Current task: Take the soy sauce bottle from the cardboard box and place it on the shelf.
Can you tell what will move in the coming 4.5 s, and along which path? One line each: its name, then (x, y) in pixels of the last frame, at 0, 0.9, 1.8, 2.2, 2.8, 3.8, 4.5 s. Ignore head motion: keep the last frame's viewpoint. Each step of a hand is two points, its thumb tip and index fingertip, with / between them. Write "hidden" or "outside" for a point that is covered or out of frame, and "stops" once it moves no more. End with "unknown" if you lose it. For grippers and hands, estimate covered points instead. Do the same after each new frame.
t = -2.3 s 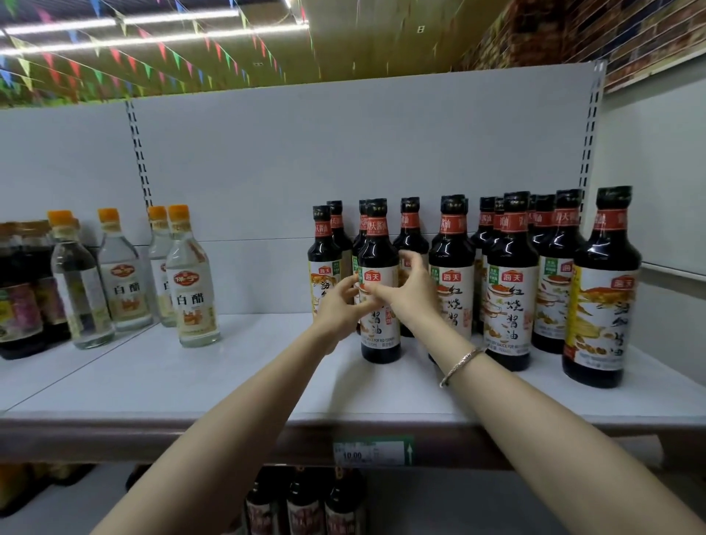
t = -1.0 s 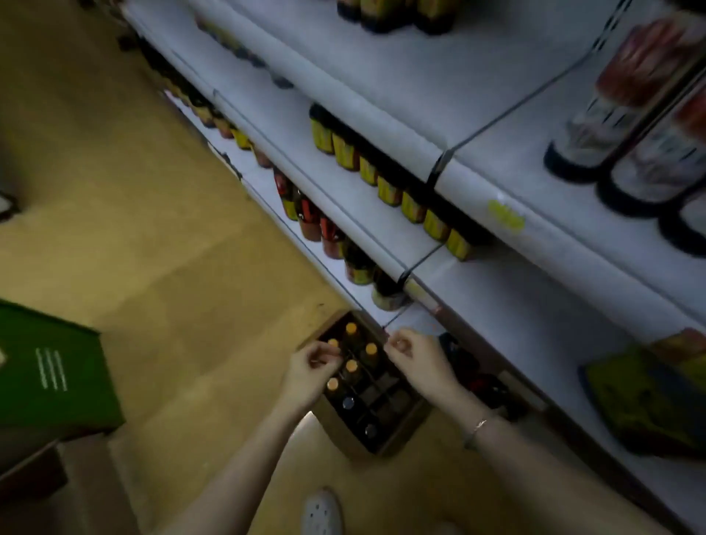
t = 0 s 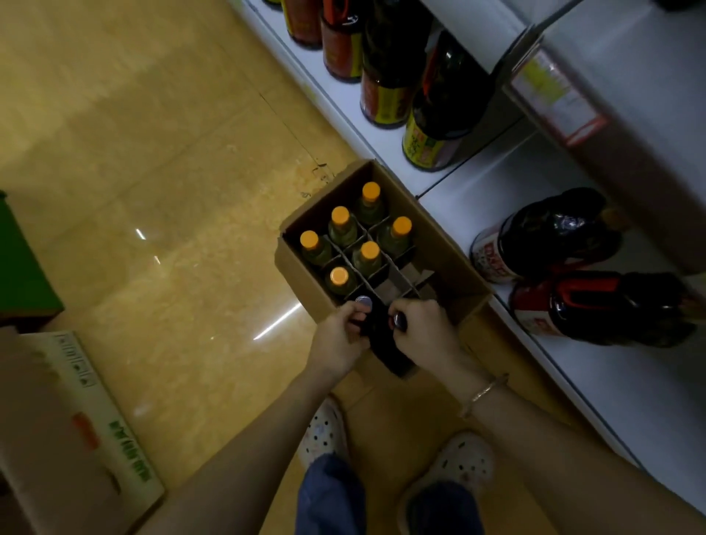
left hand: (366, 338)/(372, 308) (560, 170)/(474, 30) unknown

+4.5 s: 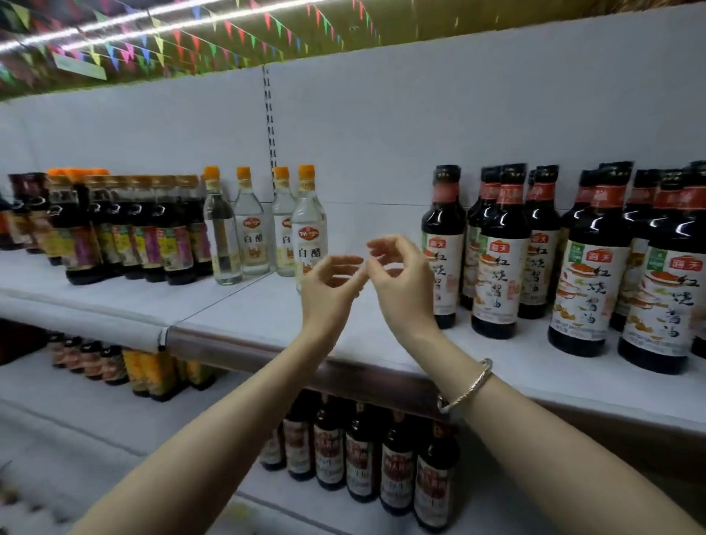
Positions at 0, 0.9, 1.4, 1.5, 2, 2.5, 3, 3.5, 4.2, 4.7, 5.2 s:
dark soy sauce bottle with yellow label: hidden outside outside outside outside outside (49, 496) (172, 284) (393, 241) (467, 277) (459, 280)
left hand: (365, 265)/(359, 265) outside outside outside outside outside (83, 482)/(77, 477) (203, 324)/(202, 256) (400, 283)/(381, 220) (467, 314)/(454, 256) (456, 320)/(445, 260)
right hand: (367, 257)/(364, 248) outside outside outside outside outside (48, 474)/(65, 451) (168, 251)/(180, 253) (374, 245)/(399, 215) (445, 281)/(479, 239) (434, 288)/(469, 246)

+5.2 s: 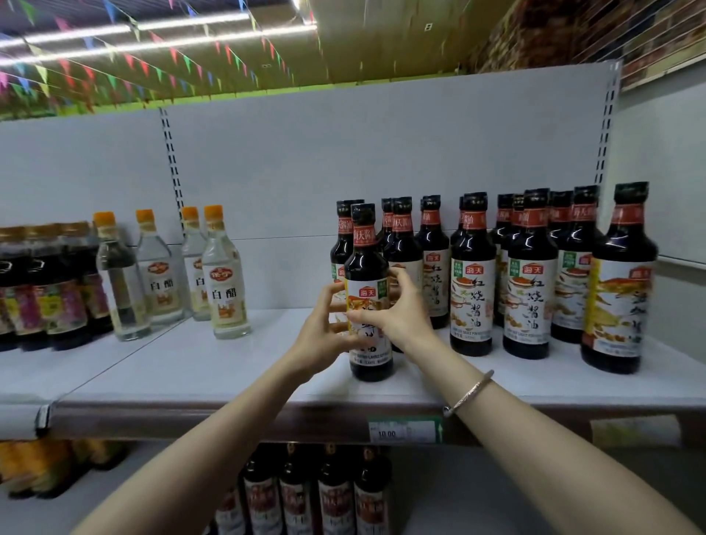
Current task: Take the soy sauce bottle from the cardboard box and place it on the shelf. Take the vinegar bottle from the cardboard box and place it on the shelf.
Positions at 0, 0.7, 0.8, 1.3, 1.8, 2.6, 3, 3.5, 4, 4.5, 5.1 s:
dark soy sauce bottle with yellow label: (368, 303) (352, 304) stops
left hand: (370, 341)/(355, 286) (352, 340)/(340, 288) (348, 342)/(338, 289) (329, 328)/(314, 300) (53, 487)/(52, 487) outside outside outside outside outside outside
right hand: (346, 314)/(374, 271) (336, 322)/(362, 276) (333, 324)/(358, 278) (321, 310)/(324, 302) (63, 477)/(61, 487) outside outside outside outside outside outside

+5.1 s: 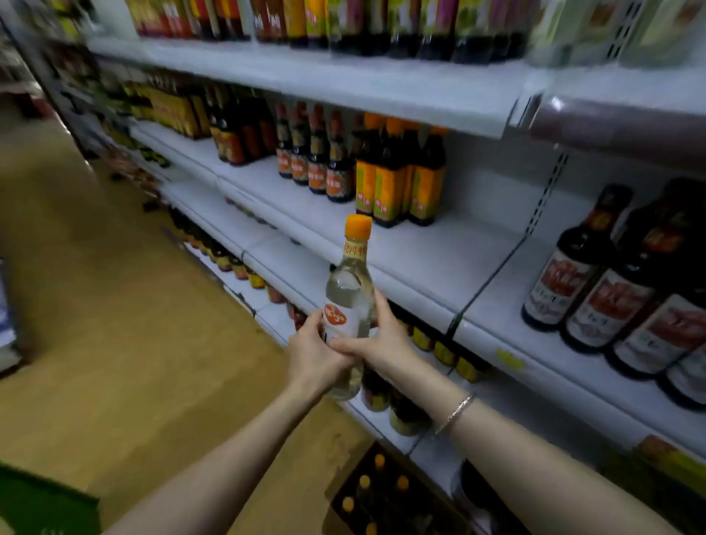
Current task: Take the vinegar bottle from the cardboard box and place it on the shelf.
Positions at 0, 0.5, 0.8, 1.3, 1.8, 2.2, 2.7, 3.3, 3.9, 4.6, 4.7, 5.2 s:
clear vinegar bottle with orange cap: (347, 314) outside outside outside outside outside outside outside outside outside outside outside
left hand: (367, 347)/(349, 316) (399, 61)/(368, 41) outside outside outside outside (702, 4)/outside (677, 3)/outside outside outside outside (656, 1)/outside
right hand: (325, 338)/(354, 279) (340, 35)/outside outside outside outside outside outside outside outside outside outside outside

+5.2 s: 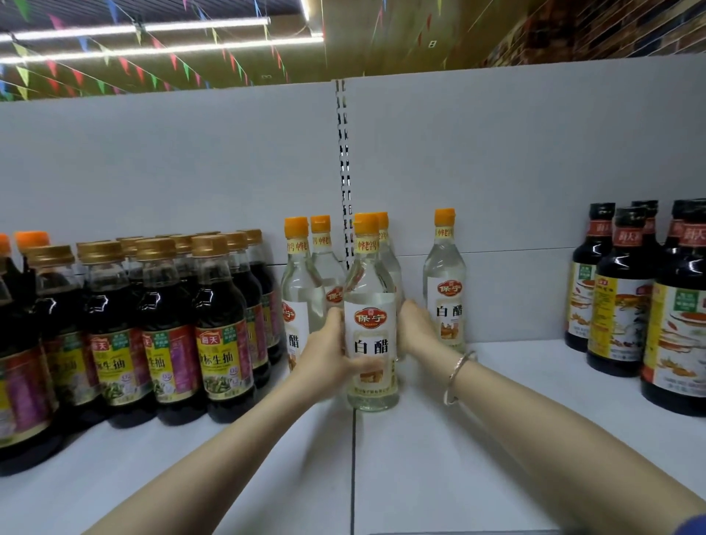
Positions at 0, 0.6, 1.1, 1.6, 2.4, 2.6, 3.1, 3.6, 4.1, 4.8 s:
clear vinegar bottle with orange cap: (371, 324) (448, 314) (467, 307) (467, 307) (467, 307) (467, 307) (467, 307) (467, 307) (467, 307) hidden
clear vinegar bottle with orange cap: (389, 270) (382, 293) (382, 293) (382, 293) (382, 293) (382, 293) (382, 293) (382, 293) (382, 293) hidden
clear vinegar bottle with orange cap: (302, 307) (302, 307) (302, 307) (307, 316) (316, 324) (316, 324) (316, 324) (316, 324) (316, 324) hidden
clear vinegar bottle with orange cap: (330, 289) (330, 289) (330, 289) (330, 289) (337, 279) (337, 270) (336, 270) (336, 283) (336, 283) hidden
left hand: (386, 360)/(362, 321) (454, 354)/(429, 317) (400, 329)/(393, 300) (301, 355)/(268, 293) (290, 326)/(304, 316) (265, 288)/(311, 303) (267, 276)/(324, 300) (257, 314)/(284, 330) outside outside
right hand: (406, 312)/(397, 318) (420, 328)/(453, 309) (439, 309)/(473, 264) (295, 360)/(322, 327) (357, 335)/(344, 307) (346, 293)/(341, 298) (354, 287)/(325, 311) (375, 312)/(359, 317) outside outside

